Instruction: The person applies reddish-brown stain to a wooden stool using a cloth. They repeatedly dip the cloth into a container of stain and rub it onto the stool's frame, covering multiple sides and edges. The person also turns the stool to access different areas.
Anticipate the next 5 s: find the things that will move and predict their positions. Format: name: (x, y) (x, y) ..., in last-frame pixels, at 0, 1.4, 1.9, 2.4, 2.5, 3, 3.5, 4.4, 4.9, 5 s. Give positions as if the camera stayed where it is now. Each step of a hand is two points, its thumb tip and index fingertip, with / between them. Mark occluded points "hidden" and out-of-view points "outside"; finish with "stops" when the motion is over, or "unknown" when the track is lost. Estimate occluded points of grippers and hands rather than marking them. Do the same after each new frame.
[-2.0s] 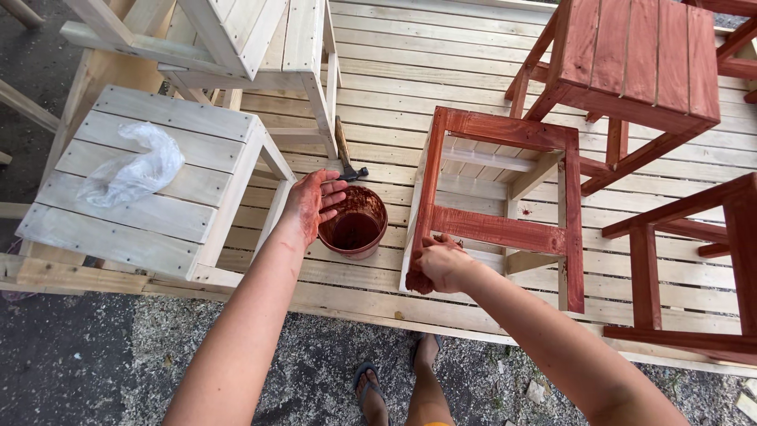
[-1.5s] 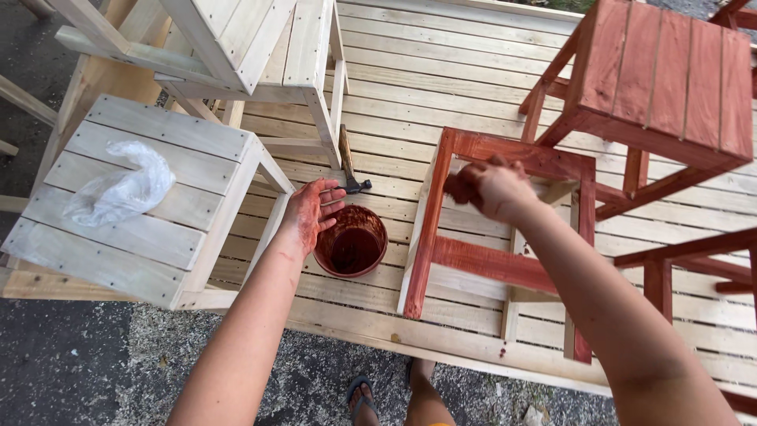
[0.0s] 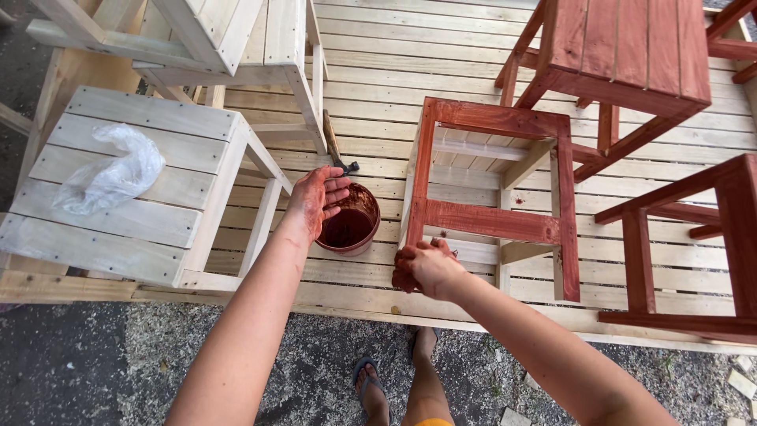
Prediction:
stain-soaked reddish-brown cloth: (406, 276) (434, 131) (538, 137) (546, 193) (547, 207) (555, 289) (581, 266) (445, 224) (418, 222) (429, 225)
left hand: (327, 167)/(341, 171) (352, 127)/(361, 137) (379, 129)/(386, 137) (399, 135)/(407, 141) (402, 138)/(411, 144) (411, 154)/(419, 159) (405, 148)/(415, 154) (365, 153)/(375, 158) stops
right hand: (408, 284)/(397, 271) (441, 144)/(430, 122) (541, 158)/(533, 121) (549, 207)/(545, 181) (552, 224)/(548, 196) (553, 303)/(552, 275) (589, 282)/(584, 258) (442, 242)/(451, 214) (421, 240)/(410, 215) (433, 238)/(423, 218)

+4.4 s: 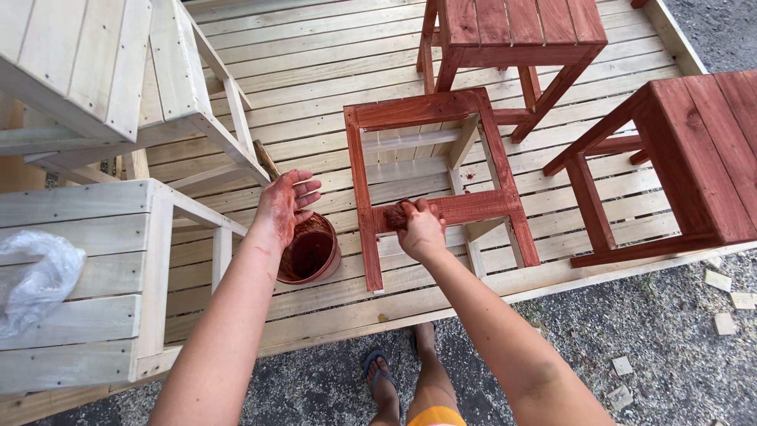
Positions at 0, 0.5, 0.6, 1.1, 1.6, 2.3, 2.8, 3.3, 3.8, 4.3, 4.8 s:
stain-soaked reddish-brown cloth: (400, 217) (372, 223) (384, 222) (503, 202) (483, 157) (371, 173) (377, 219) (379, 209) (369, 227) (380, 222) (369, 174)
left hand: (295, 173)/(309, 174) (292, 173)/(307, 176) (292, 172)/(308, 175) (322, 165)/(333, 167) (319, 150)/(327, 153) (327, 162)/(339, 181) (321, 158)/(340, 182) (317, 163)/(336, 185) (314, 176)/(333, 189) (310, 177)/(329, 190) (308, 170)/(327, 183)
right hand: (402, 234)/(403, 205) (380, 239)/(363, 218) (391, 234)/(376, 217) (522, 213)/(503, 194) (493, 131)/(480, 137) (362, 159)/(358, 161) (390, 227)/(382, 231) (386, 213)/(373, 219) (379, 226)/(366, 231) (391, 227)/(373, 230) (367, 169)/(367, 159)

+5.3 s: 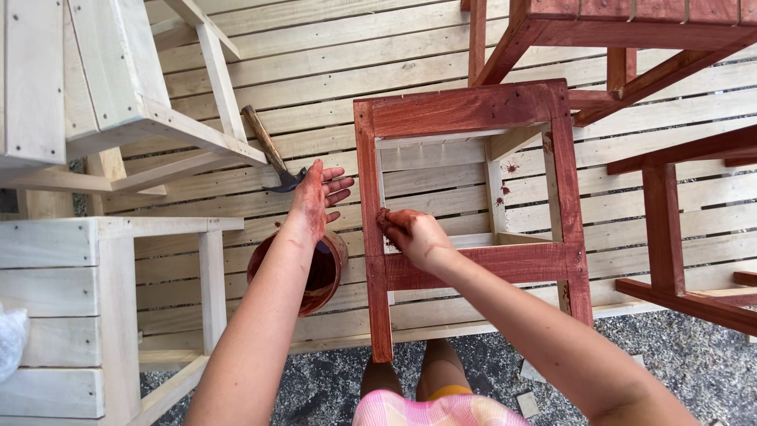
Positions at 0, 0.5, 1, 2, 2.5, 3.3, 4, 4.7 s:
stain-soaked reddish-brown cloth: (387, 222) (389, 166) (407, 170) (407, 173) (396, 163) (405, 168) (394, 223) (399, 193)
left hand: (317, 160)/(344, 171) (310, 156)/(334, 166) (308, 150)/(334, 160) (311, 145)/(334, 154) (307, 152)/(329, 160) (305, 149)/(328, 159) (316, 151)/(339, 162) (286, 155)/(312, 163)
right hand: (390, 228)/(386, 218) (387, 146)/(392, 149) (407, 147)/(410, 148) (401, 150)/(404, 152) (397, 136)/(394, 137) (410, 136)/(407, 137) (395, 231)/(386, 224) (403, 189)/(381, 183)

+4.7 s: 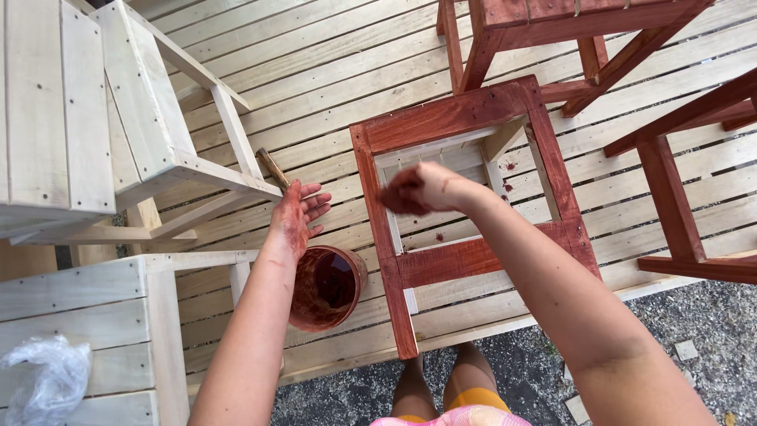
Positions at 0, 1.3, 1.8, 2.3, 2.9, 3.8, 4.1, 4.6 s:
stain-soaked reddish-brown cloth: (402, 199) (427, 223) (426, 181) (404, 197) (406, 243) (509, 216) (505, 202) (487, 208)
left hand: (296, 180)/(321, 185) (298, 179)/(323, 186) (293, 184)/(318, 189) (306, 186)/(331, 193) (316, 179)/(341, 185) (333, 171)/(350, 177) (429, 208)/(437, 180) (479, 214)/(470, 204)
right hand: (405, 194)/(385, 193) (427, 217)/(407, 222) (418, 155)/(415, 156) (402, 205)/(385, 184) (422, 239)/(402, 245) (548, 208)/(514, 217) (527, 204)/(489, 195) (497, 217)/(485, 191)

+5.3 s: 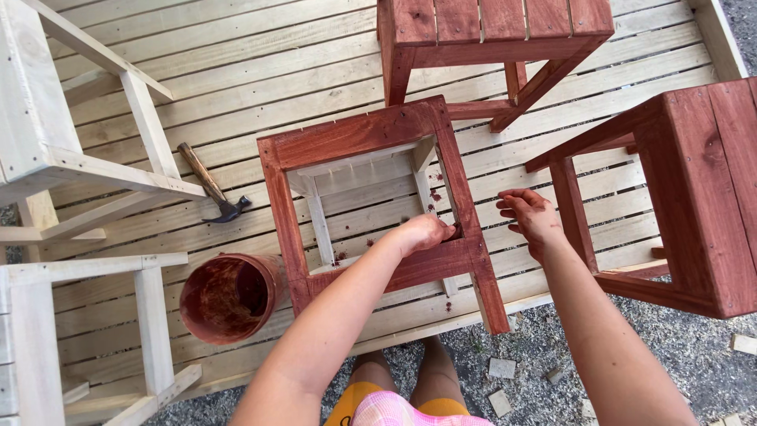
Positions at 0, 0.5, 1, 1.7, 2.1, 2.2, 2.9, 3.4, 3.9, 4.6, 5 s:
stain-soaked reddish-brown cloth: (451, 231) (445, 223) (438, 218) (416, 154) (418, 171) (424, 181) (418, 151) (423, 190) (416, 165) (416, 173) (378, 163)
left hand: (458, 230)/(450, 237) (461, 236)/(442, 237) (455, 231)/(441, 245) (432, 144)/(431, 165) (443, 168)/(445, 200) (448, 181)/(446, 205) (437, 139)/(442, 162) (444, 187)/(449, 217) (430, 146)/(438, 174) (401, 145)/(408, 174) (424, 127)/(431, 150)
right hand: (509, 199)/(501, 197) (495, 185)/(486, 185) (491, 179)/(482, 179) (481, 170)/(473, 169) (481, 159)/(471, 158) (476, 158)/(466, 157) (496, 139)/(503, 119) (487, 149)/(500, 117) (490, 152)/(495, 129) (493, 153)/(492, 134) (508, 161)/(504, 150)

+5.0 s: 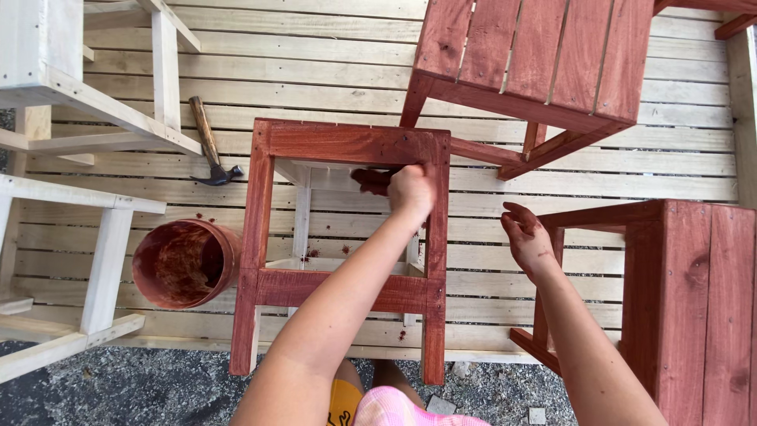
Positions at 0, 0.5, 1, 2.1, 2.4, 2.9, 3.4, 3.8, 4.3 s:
stain-soaked reddish-brown cloth: (376, 181) (406, 192) (418, 177) (423, 206) (407, 180) (421, 230) (432, 241) (411, 251) (325, 248)
left hand: (431, 160)/(431, 184) (398, 161)/(399, 187) (431, 162)/(426, 187) (433, 159)/(430, 166) (435, 182)/(427, 196) (431, 234)/(420, 256) (433, 256)/(435, 237) (404, 258)/(419, 252) (310, 256)/(331, 254)
right hand: (503, 218)/(504, 205) (504, 220)/(501, 211) (510, 225)/(504, 219) (513, 226)/(504, 221) (499, 220)/(490, 215) (492, 219)/(483, 213) (483, 212)/(474, 206) (472, 206)/(464, 197) (370, 254)/(351, 229)

